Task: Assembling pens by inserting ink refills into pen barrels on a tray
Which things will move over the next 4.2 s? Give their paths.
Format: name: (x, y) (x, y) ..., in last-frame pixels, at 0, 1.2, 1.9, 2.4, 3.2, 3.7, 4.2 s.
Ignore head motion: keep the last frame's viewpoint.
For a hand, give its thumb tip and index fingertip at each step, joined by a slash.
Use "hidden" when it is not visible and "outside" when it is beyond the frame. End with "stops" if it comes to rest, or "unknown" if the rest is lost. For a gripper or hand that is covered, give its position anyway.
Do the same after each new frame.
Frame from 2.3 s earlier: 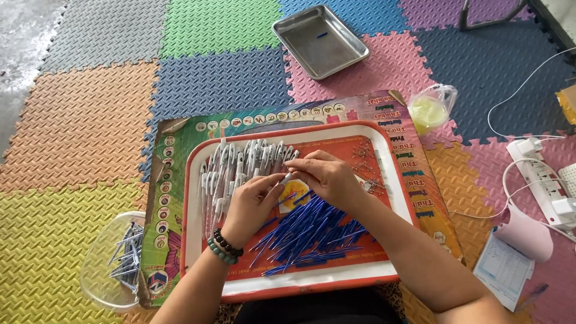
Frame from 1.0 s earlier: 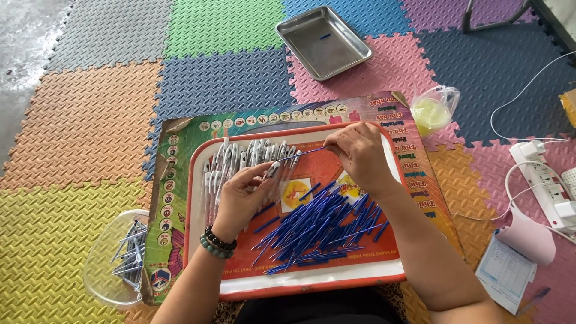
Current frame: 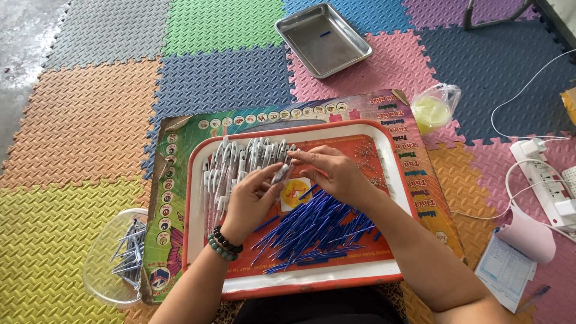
clear pen barrel with white clip: (277, 177) (281, 180) (284, 183) (284, 180) (291, 172) (290, 171) hidden
short blue pen plunger: hidden (297, 167) (302, 170) (304, 168) (310, 160) hidden hidden
left hand: (280, 185)/(279, 164) (283, 187)/(286, 169) (282, 190)/(290, 174) (281, 188)/(287, 174) (279, 186)/(285, 178) (277, 182)/(282, 174) (212, 167)/(216, 156)
right hand: (301, 172)/(294, 156) (304, 167)/(299, 164) (309, 166)/(308, 157) (312, 161)/(310, 161) (311, 159)/(308, 156) (308, 157)/(309, 159) (347, 132)/(356, 99)

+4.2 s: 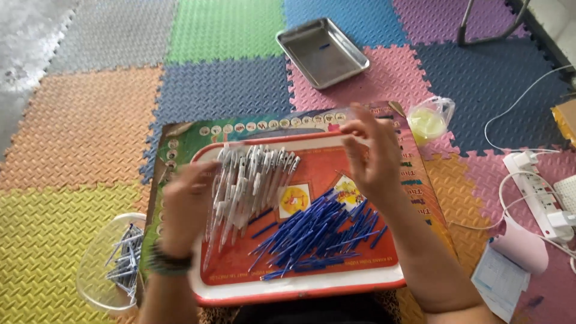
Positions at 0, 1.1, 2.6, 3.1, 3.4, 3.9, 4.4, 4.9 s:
pile of blue ink refills: (315, 234) (315, 234) (316, 226) (295, 206) (306, 206) stops
left hand: (212, 172)/(216, 161) (245, 195)/(244, 189) (265, 179)/(265, 170) (256, 172)/(255, 164) (261, 178)/(260, 168) (264, 181)/(265, 170) (269, 185)/(271, 174) (272, 188)/(274, 176)
right hand: (345, 139)/(353, 108) (323, 153)/(321, 152) (302, 261)/(280, 258) (290, 214)/(295, 209) (323, 224)/(329, 218) (332, 146)/(334, 146) (319, 137)/(319, 136) (336, 154)/(338, 154)

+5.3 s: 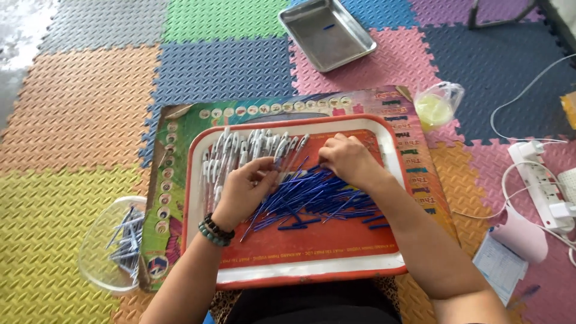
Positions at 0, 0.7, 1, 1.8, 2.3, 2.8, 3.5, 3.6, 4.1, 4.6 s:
clear pen barrel with white clip: (278, 157) (285, 164) (290, 169) (289, 166) (289, 166) (288, 166) (288, 168) (289, 167) (120, 190) hidden
short blue pen plunger: hidden (312, 147) (325, 137) (308, 154) (311, 150) (307, 154) hidden hidden hidden hidden
left hand: (275, 174)/(275, 161) (279, 180)/(281, 166) (283, 182)/(286, 168) (279, 180)/(283, 167) (278, 178)/(283, 167) (276, 177)/(280, 169) (276, 180)/(280, 171) (276, 179)/(281, 171) (123, 206)/(118, 200) (211, 186)/(212, 174)
right hand: (318, 167)/(323, 158) (310, 149)/(311, 138) (324, 131)/(317, 123) (312, 149)/(309, 146) (318, 143)/(320, 135) (312, 153)/(309, 150) (307, 158)/(305, 159) (306, 157)/(304, 156) (329, 145)/(327, 142) (307, 159)/(311, 157)

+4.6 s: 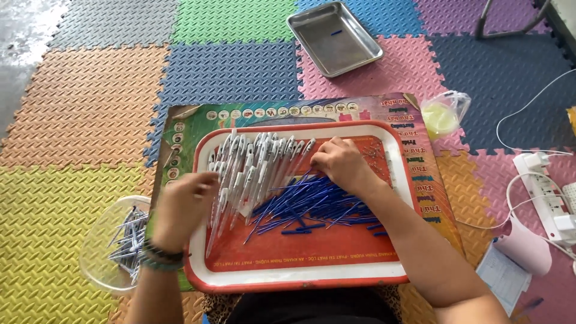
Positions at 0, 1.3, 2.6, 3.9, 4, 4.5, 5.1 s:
clear pen barrel with white clip: hidden (297, 174) (279, 159) (287, 169) (280, 161) (281, 163) (289, 172)
short blue pen plunger: hidden hidden hidden hidden hidden (307, 162) (321, 147)
left hand: (216, 187)/(218, 175) (293, 191)/(292, 172) (276, 174)/(274, 161) (283, 181)/(282, 165) (277, 175)/(276, 160) (277, 177)/(275, 163) (286, 184)/(287, 169)
right hand: (312, 164)/(316, 162) (310, 158)/(313, 151) (322, 162)/(320, 162) (304, 160)/(301, 154) (296, 173)/(297, 170) (312, 165)/(310, 160) (314, 160)/(313, 132)

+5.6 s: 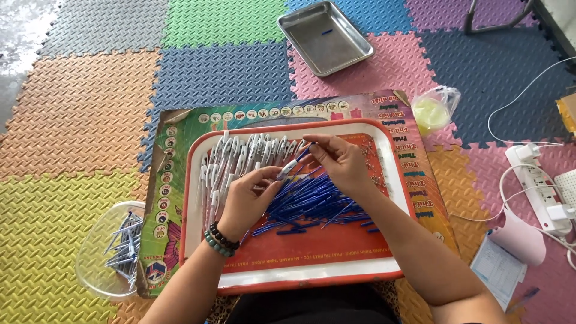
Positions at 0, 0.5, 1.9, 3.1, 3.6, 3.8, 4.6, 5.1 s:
left hand: (281, 183)/(282, 168) (276, 182)/(279, 173) (276, 186)/(281, 181) (283, 185)/(284, 176) (276, 183)/(279, 176) (277, 184)/(282, 175) (205, 189)/(204, 179) (245, 193)/(245, 184)
right hand: (310, 148)/(304, 139) (315, 152)/(313, 151) (302, 174)/(304, 173) (306, 165)/(304, 163) (304, 163)/(303, 160) (308, 158)/(305, 155) (328, 154)/(331, 151) (325, 142)/(320, 136)

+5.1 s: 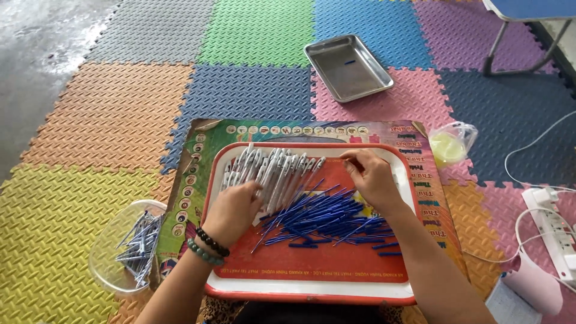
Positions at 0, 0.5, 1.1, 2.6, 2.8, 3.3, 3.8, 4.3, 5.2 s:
clear pen barrel with white clip: hidden (315, 176) (314, 184) (289, 167) (294, 168) (300, 175) (300, 180) (282, 170) (305, 184)
blue ink refill: hidden hidden hidden (336, 158) (345, 151) (336, 162) (319, 170) hidden hidden
left hand: (262, 203)/(262, 194) (303, 197)/(307, 184) (303, 198)/(308, 187) (286, 183)/(285, 168) (288, 185)/(289, 169) (285, 187)/(292, 176) (290, 189)/(297, 178) (284, 181)/(279, 162) (302, 196)/(302, 179)
right hand: (343, 162)/(339, 156) (344, 159)/(351, 151) (330, 168)/(332, 163) (357, 157)/(356, 157) (368, 148)/(365, 151) (359, 153)/(358, 151) (328, 167)/(328, 157) (295, 200)/(302, 199) (327, 167)/(332, 149)

